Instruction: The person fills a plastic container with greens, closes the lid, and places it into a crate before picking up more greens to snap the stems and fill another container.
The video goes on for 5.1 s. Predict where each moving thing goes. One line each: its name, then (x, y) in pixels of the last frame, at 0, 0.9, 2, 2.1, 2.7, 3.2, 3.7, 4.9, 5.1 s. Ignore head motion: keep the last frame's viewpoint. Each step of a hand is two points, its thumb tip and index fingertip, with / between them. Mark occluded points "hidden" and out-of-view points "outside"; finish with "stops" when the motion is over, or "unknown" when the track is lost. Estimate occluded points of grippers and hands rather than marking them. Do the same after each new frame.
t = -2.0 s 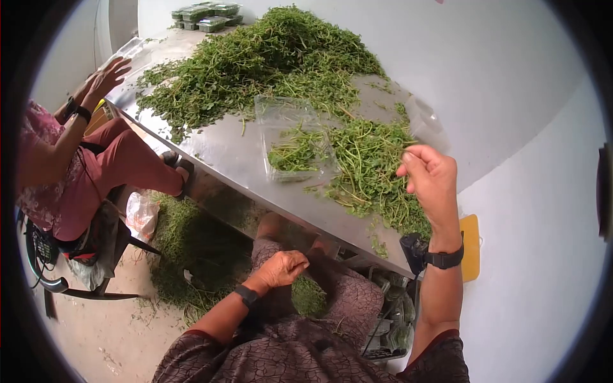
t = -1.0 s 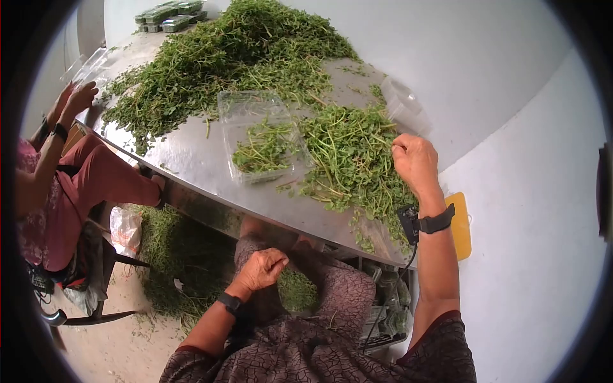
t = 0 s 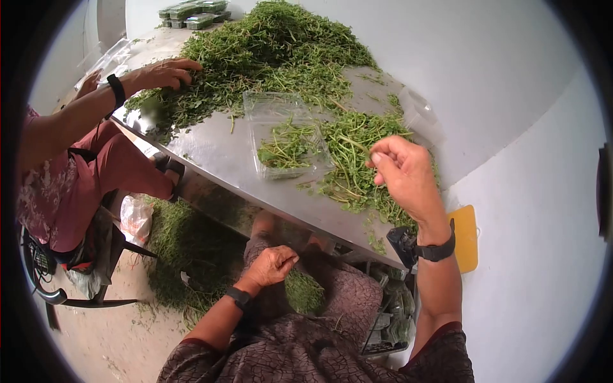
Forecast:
long leafy green sprig: (362, 148) (391, 138) (384, 121) (354, 108) (361, 254) (337, 298) (352, 311) (351, 289) (341, 275)
left hand: (294, 260)/(295, 258) (292, 259)/(292, 256) (293, 260)/(293, 257) (292, 260)/(293, 257) (280, 229)/(299, 228) (306, 252)/(331, 252) (329, 305)/(333, 297) (342, 292)/(347, 299) (347, 289)/(352, 281)
right hand: (375, 159)/(368, 158) (397, 153)/(392, 154) (383, 125)/(391, 143) (358, 114)/(367, 133) (365, 252)/(374, 261) (339, 313)/(336, 316) (360, 325)/(349, 324) (350, 295)/(348, 299) (338, 293)/(340, 290)

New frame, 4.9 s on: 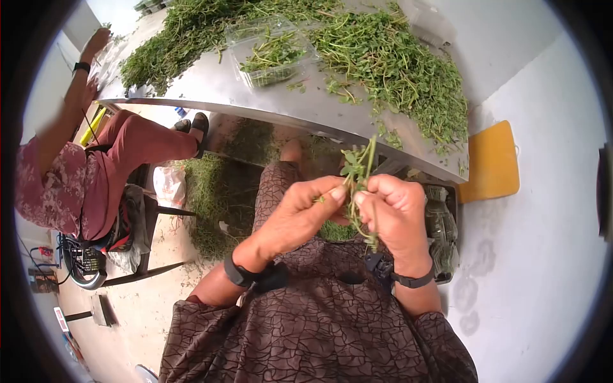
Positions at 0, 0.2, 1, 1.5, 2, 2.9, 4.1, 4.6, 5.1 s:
long leafy green sprig: (357, 187) (345, 172) hidden hidden hidden hidden hidden hidden hidden
left hand: (342, 188)/(355, 201) (350, 186)/(361, 181) (254, 42)/(244, 24) (232, 74)/(246, 65) (220, 85)/(232, 63) (226, 83)/(224, 54) (231, 79)/(227, 56) stops
right hand: (357, 195)/(355, 200) (345, 196)/(347, 192) (387, 186)/(381, 180) (378, 194)/(372, 188) (368, 111)/(352, 88) (323, 67)/(345, 54) (313, 8)/(313, 17) (388, 75)/(394, 63) (420, 8)/(418, 8)

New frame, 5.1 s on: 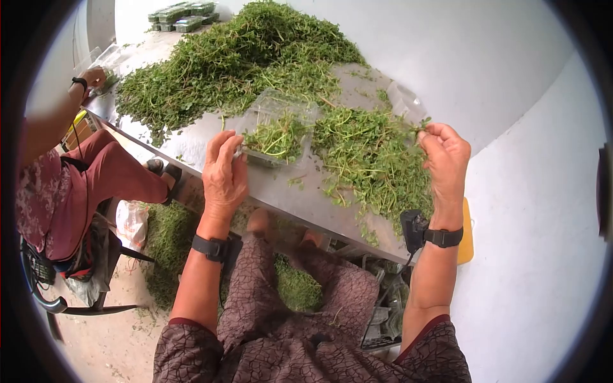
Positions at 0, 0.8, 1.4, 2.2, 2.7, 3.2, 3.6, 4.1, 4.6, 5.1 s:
clear plastic clamshell container: (276, 129) (279, 130) (280, 130) (282, 140) (287, 161) (286, 163) stops
left hand: (235, 155)/(240, 136) (237, 157)/(239, 138) (238, 157)/(239, 137) (260, 184)/(268, 173) (303, 235)/(311, 198) (297, 230)/(293, 209) (302, 247)/(289, 194) (313, 235)/(307, 190) (318, 239)/(300, 198) (286, 189)/(285, 150)
right hand: (422, 132)/(419, 129) (359, 137)/(359, 128) (386, 148)/(380, 148) (328, 193)/(332, 173) (335, 224)/(336, 204) (325, 222)/(328, 207) (366, 223)/(369, 207) (358, 235)/(360, 225) stops

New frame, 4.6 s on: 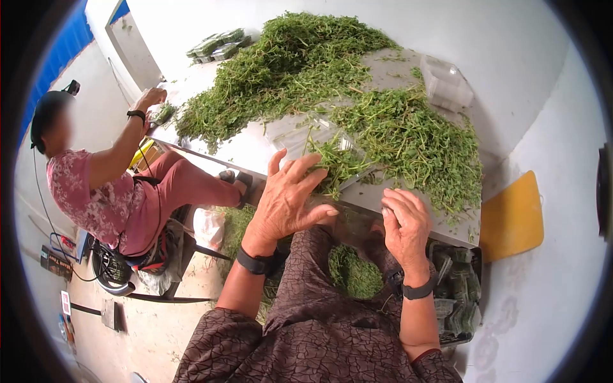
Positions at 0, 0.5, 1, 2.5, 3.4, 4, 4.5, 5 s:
left hand: (338, 212)/(321, 177) (295, 167)/(300, 137) (318, 168)/(321, 155) (344, 214)/(347, 181) (363, 188)/(356, 169) (357, 183)/(351, 171) (362, 182)/(350, 170) (355, 177)/(355, 156)

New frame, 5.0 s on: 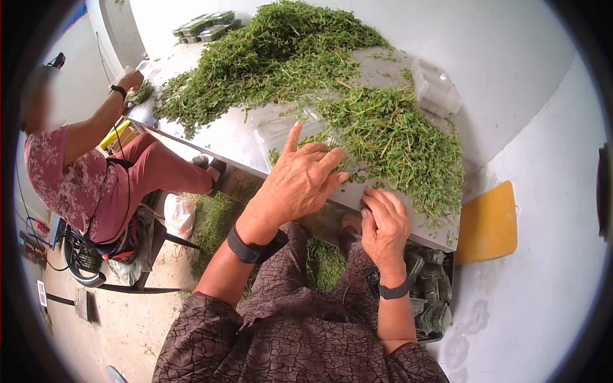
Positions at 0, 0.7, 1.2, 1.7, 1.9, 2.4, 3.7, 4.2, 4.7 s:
clear plastic clamshell container: (305, 140) (304, 140) (303, 146) (301, 150) (301, 147) (296, 142) (285, 149) (291, 159) (290, 156)
left hand: (340, 174)/(341, 152) (342, 176)/(328, 170) (309, 183)/(310, 160) (290, 193)/(300, 171) (295, 187)/(298, 160) (307, 190)/(299, 178) (309, 212)/(296, 181) (243, 185)/(268, 159) (301, 215)/(299, 180)
right hand: (369, 211)/(368, 198) (368, 211)/(368, 198) (372, 209)/(370, 196) (354, 193)/(358, 171) (352, 193)/(357, 173) (329, 183)/(335, 172) (303, 188)/(311, 177) (326, 177)/(328, 166) (313, 203)/(313, 189)

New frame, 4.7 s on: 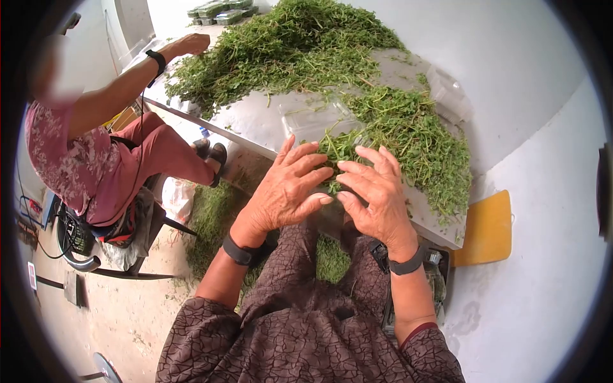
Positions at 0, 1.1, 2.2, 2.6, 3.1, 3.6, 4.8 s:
clear plastic clamshell container: (326, 144) (336, 140) (329, 138) (330, 136) (324, 131) (322, 130) (328, 139)
left hand: (332, 203)/(329, 169) (344, 182)/(342, 167) (359, 167)/(362, 158) (363, 168)/(366, 163) (356, 165)/(362, 157) (354, 162)/(363, 157) (331, 156)/(338, 148)
right hand: (344, 192)/(345, 179) (398, 183)/(398, 169) (393, 161)/(395, 161) (389, 167)/(388, 159) (383, 167)/(381, 164) (385, 155)/(385, 154) (377, 145)/(380, 143)

